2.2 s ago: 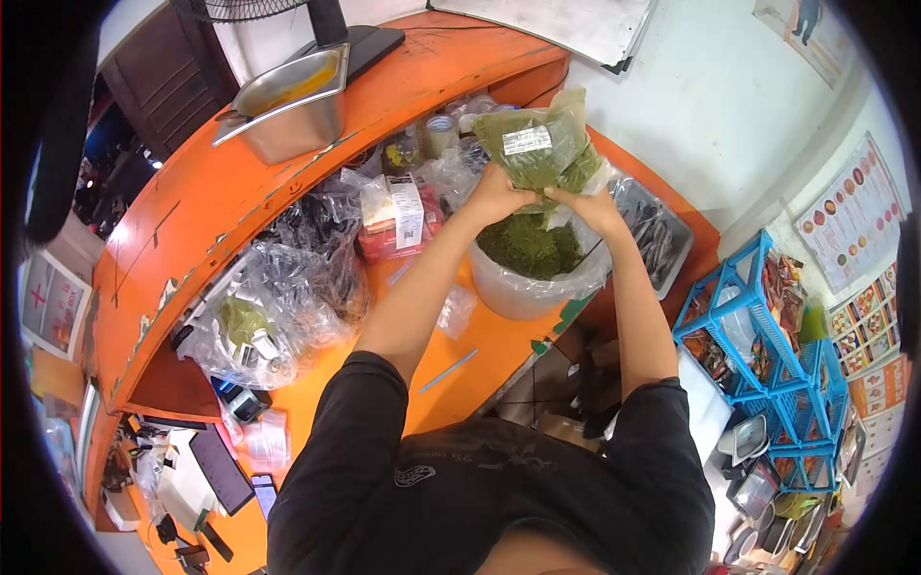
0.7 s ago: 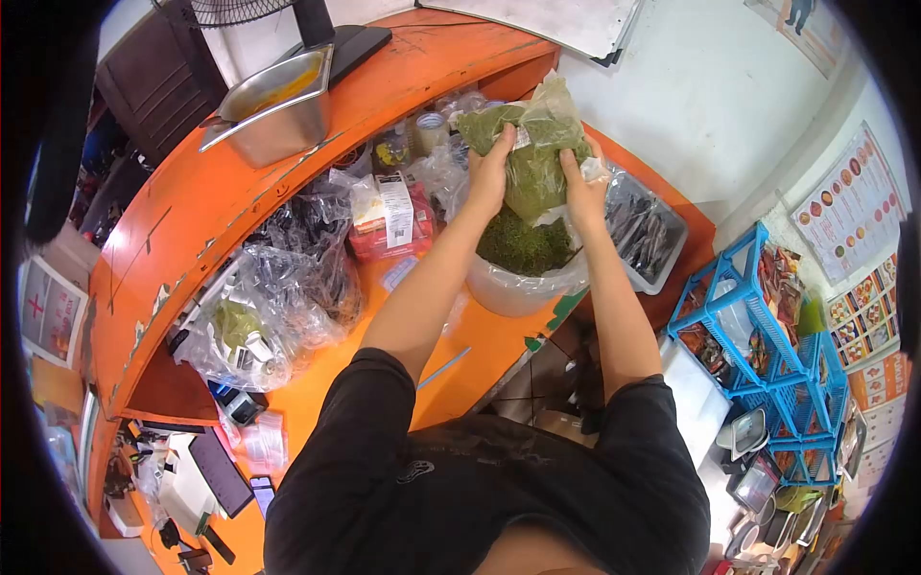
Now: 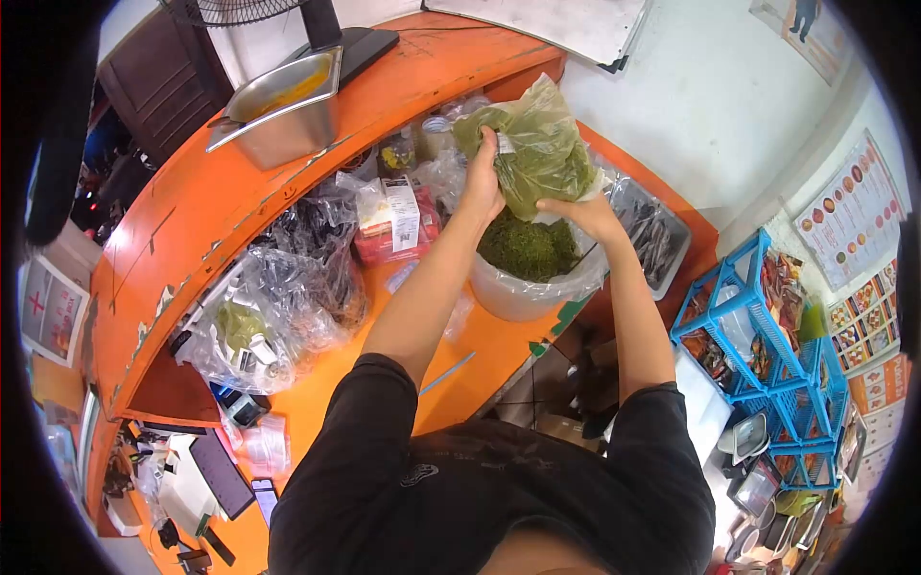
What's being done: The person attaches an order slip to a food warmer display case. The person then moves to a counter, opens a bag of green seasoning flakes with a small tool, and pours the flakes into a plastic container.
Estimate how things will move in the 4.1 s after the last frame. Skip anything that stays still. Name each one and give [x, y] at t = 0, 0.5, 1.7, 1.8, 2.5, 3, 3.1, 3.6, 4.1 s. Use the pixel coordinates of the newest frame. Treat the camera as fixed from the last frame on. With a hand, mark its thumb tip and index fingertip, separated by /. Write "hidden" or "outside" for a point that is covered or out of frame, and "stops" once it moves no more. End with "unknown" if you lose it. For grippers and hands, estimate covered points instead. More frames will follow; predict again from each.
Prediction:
left hand: [487, 127]/[521, 123] [535, 206]/[537, 163] [550, 186]/[542, 151] [551, 192]/[548, 158] [545, 198]/[545, 166] [547, 181]/[535, 149] [542, 189]/[531, 159] [495, 152]/[500, 140] [509, 153]/[501, 140]
right hand: [542, 202]/[555, 159] [554, 183]/[566, 155] [567, 183]/[575, 152] [570, 179]/[577, 152] [564, 188]/[581, 151] [567, 171]/[579, 135] [567, 179]/[577, 145] [592, 161]/[584, 156] [594, 163]/[588, 163]

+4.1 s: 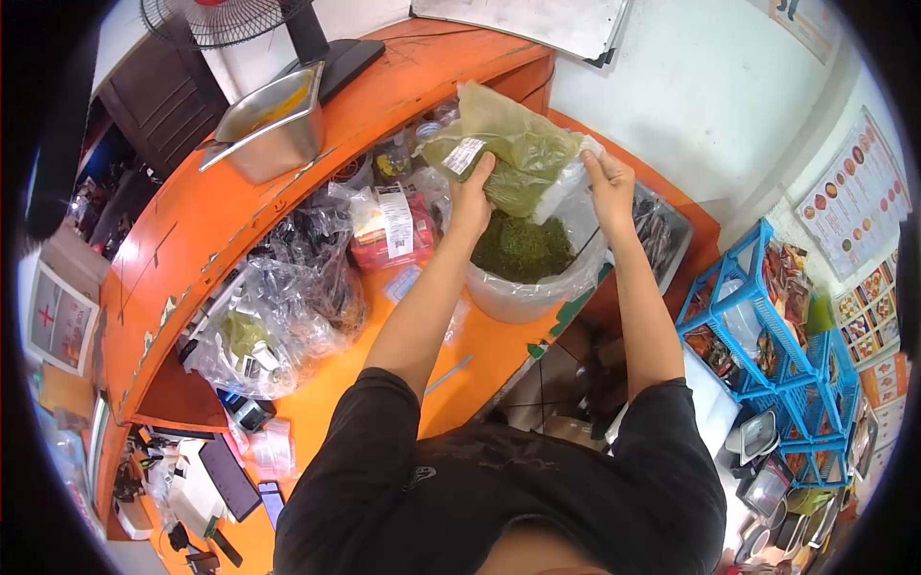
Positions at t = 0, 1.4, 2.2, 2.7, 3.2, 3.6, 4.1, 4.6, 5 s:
clear bag of green seasoning flakes: [511, 152] [512, 143] [514, 147] [513, 148] [530, 140] [527, 137] [525, 139] [524, 165] [523, 184]
left hand: [490, 155]/[483, 142] [487, 138]/[478, 129] [488, 133]/[480, 124] [482, 131]/[473, 123] [503, 113]/[490, 104] [513, 150]/[512, 133] [530, 157]/[515, 130] [534, 172]/[522, 148] [513, 161]/[526, 155]
right hand: [577, 160]/[572, 160] [582, 154]/[574, 153] [587, 157]/[581, 164] [584, 154]/[579, 162] [577, 170]/[571, 151] [553, 148]/[556, 132] [540, 168]/[553, 126] [560, 170]/[560, 147] [564, 174]/[560, 146]

